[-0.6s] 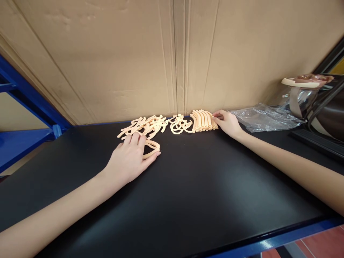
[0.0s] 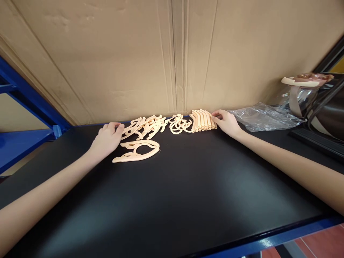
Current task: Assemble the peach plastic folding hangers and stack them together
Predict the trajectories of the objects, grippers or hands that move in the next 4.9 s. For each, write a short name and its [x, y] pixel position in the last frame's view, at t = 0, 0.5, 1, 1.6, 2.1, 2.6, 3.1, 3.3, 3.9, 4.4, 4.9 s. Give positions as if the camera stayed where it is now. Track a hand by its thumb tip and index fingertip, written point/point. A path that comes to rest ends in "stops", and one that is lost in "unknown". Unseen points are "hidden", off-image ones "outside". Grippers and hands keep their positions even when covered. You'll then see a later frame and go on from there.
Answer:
folded peach plastic hanger: [138, 151] [138, 151] [138, 151] [138, 151] [138, 151] [138, 151] [138, 151] [138, 151] [138, 151] [138, 151] [143, 163]
pair of short peach hanger clips: [129, 130] [130, 130] [132, 128] [126, 123] [125, 118] [166, 149] [175, 164] [174, 160] [177, 166] [176, 166] [177, 157]
left hand: [123, 123]/[121, 126] [134, 133]/[128, 131] [132, 132]/[129, 132] [124, 128]/[126, 129] [128, 125]/[128, 132] [165, 149]/[160, 164] [168, 160]/[170, 168] [168, 159]/[164, 174] [170, 164]/[167, 176] [173, 167]/[174, 170] [139, 176]/[143, 132]
right hand: [213, 118]/[211, 116] [213, 118]/[211, 118] [214, 118]/[210, 118] [213, 118]/[210, 118] [214, 117]/[211, 117] [186, 163]/[180, 149] [187, 184]/[185, 166] [187, 173]/[182, 165] [183, 177]/[172, 154] [183, 168]/[182, 162] [185, 158]/[189, 157]

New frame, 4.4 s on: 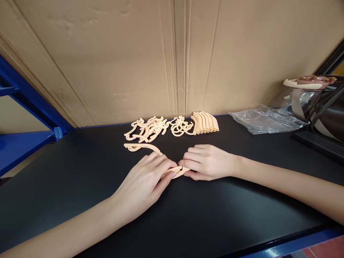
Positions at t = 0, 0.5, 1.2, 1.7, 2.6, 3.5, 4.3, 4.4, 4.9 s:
folded peach plastic hanger: [143, 148] [144, 167] [138, 155] [135, 155] [130, 155] stops
pair of short peach hanger clips: [179, 171] [178, 161] [179, 155] [179, 155] [182, 153] stops
left hand: [175, 172]/[176, 174] [141, 181]/[144, 135] [131, 166]/[140, 144] [122, 165]/[138, 144] [174, 177]/[180, 161] [172, 174]/[174, 160] [172, 173]/[178, 157] stops
right hand: [186, 173]/[184, 166] [187, 162]/[191, 161] [185, 158]/[192, 153] [185, 158]/[192, 154] [188, 156]/[193, 155] [184, 165]/[191, 156] [184, 161]/[187, 152] stops

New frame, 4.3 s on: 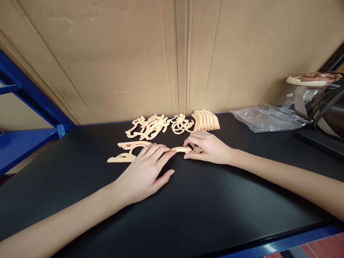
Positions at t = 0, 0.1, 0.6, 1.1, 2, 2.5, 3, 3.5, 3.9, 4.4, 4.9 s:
pair of short peach hanger clips: hidden hidden hidden [134, 125] [133, 123] [135, 116] [137, 109] [144, 112] [155, 111] [190, 176] [185, 175]
peach plastic hanger hook: hidden hidden hidden hidden [184, 121] [181, 109] [211, 142] [219, 149] stops
left hand: [172, 169]/[178, 154] [172, 169]/[178, 155] [173, 169]/[177, 154] [171, 169]/[178, 155] [133, 124]/[128, 125] unknown
right hand: [184, 158]/[187, 149] [184, 157]/[188, 150] [184, 157]/[187, 148] [191, 137]/[192, 137] [184, 121]/[186, 123] [184, 115]/[185, 117] [218, 146]/[220, 150] [225, 154]/[228, 155] [205, 140]/[202, 134] [197, 165]/[195, 166] [200, 160]/[194, 156]

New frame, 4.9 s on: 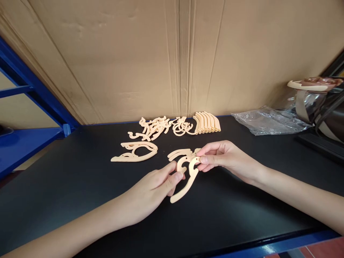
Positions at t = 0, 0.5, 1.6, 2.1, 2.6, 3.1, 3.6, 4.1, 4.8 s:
pair of short peach hanger clips: [186, 174] [186, 172] [190, 167] [191, 169] [191, 169] [191, 173] [192, 175] [151, 115] [148, 123]
peach plastic hanger hook: [221, 151] [221, 151] hidden [221, 152] [224, 146] [216, 146] [216, 146] [218, 147] [232, 165]
left hand: [186, 172]/[184, 183] [188, 178]/[184, 191] [177, 173]/[186, 170] [180, 178]/[188, 171] [177, 170]/[180, 167] [177, 175]/[177, 180] [177, 173]/[176, 184] [150, 118]/[148, 125] [148, 125]/[145, 128]
right hand: [201, 160]/[195, 156] [195, 173]/[192, 160] [198, 159]/[204, 161] [216, 151]/[218, 147] [223, 147]/[222, 144] [222, 151]/[224, 150] [221, 151]/[224, 152] [222, 151]/[226, 153] [222, 162]/[226, 161]

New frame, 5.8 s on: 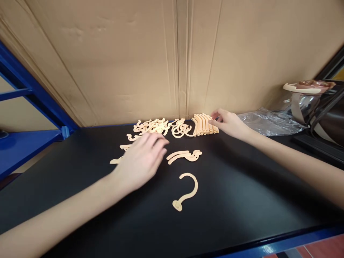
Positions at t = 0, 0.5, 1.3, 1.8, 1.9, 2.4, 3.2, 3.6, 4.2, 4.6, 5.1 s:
peach plastic hanger hook: [188, 192] [190, 189] [188, 192] [193, 188] [193, 187] [192, 175] [181, 162] [186, 155] [204, 140] [207, 140] [206, 130]
long curved peach hanger arm: hidden [212, 123] [211, 143] [212, 155] [211, 154] [205, 151] [212, 156] [212, 156] [214, 157] [218, 157] [207, 143]
long curved peach hanger arm: hidden [214, 122] [213, 140] [213, 151] [213, 151] [205, 148] [213, 152] [213, 152] [215, 153] [219, 155] [208, 141]
left hand: [165, 150]/[166, 145] [185, 198]/[192, 188] [187, 207]/[188, 195] [181, 201]/[191, 192] [180, 197]/[191, 192] [181, 189]/[189, 182] [177, 183]/[182, 184] [176, 182]/[187, 186] [180, 179]/[180, 161] [180, 176]/[179, 157] [179, 178]/[179, 158]
right hand: [209, 121]/[211, 119] [208, 119]/[212, 118] [209, 140]/[204, 128] [209, 153]/[201, 142] [209, 153]/[201, 143] [201, 159]/[205, 166] [193, 189]/[175, 167] [198, 168]/[182, 159] [204, 147]/[199, 134] [209, 151]/[203, 136] [211, 146]/[202, 128]

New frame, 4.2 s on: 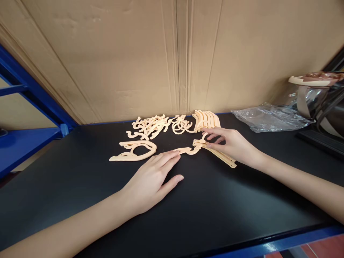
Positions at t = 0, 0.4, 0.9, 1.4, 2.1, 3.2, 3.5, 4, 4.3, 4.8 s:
peach plastic hanger hook: [205, 136] [209, 135] [208, 125] [191, 152] [195, 148] [200, 142] [201, 143] [203, 141] [201, 146] [200, 151]
long curved peach hanger arm: [216, 153] [220, 153] [209, 139] [200, 170] [206, 185] [174, 185] [174, 182] [176, 172] [178, 171] [173, 171]
long curved peach hanger arm: [218, 149] [221, 151] [210, 136] [202, 166] [201, 162] [209, 159] stops
left hand: [181, 176]/[181, 157] [181, 173]/[180, 153] [180, 175]/[180, 154] [179, 171]/[178, 162] [175, 174]/[182, 176] [179, 185]/[183, 177] [178, 182]/[185, 171] [177, 175]/[186, 163] [179, 174]/[187, 170] [182, 177]/[189, 174]
right hand: [205, 143]/[201, 130] [211, 147]/[204, 132] [213, 141]/[204, 122] [202, 172]/[184, 151] [205, 162]/[186, 147] [205, 148]/[198, 128] [202, 149]/[200, 146] [203, 147]/[203, 146] [201, 155]/[199, 149] [200, 159]/[195, 152]

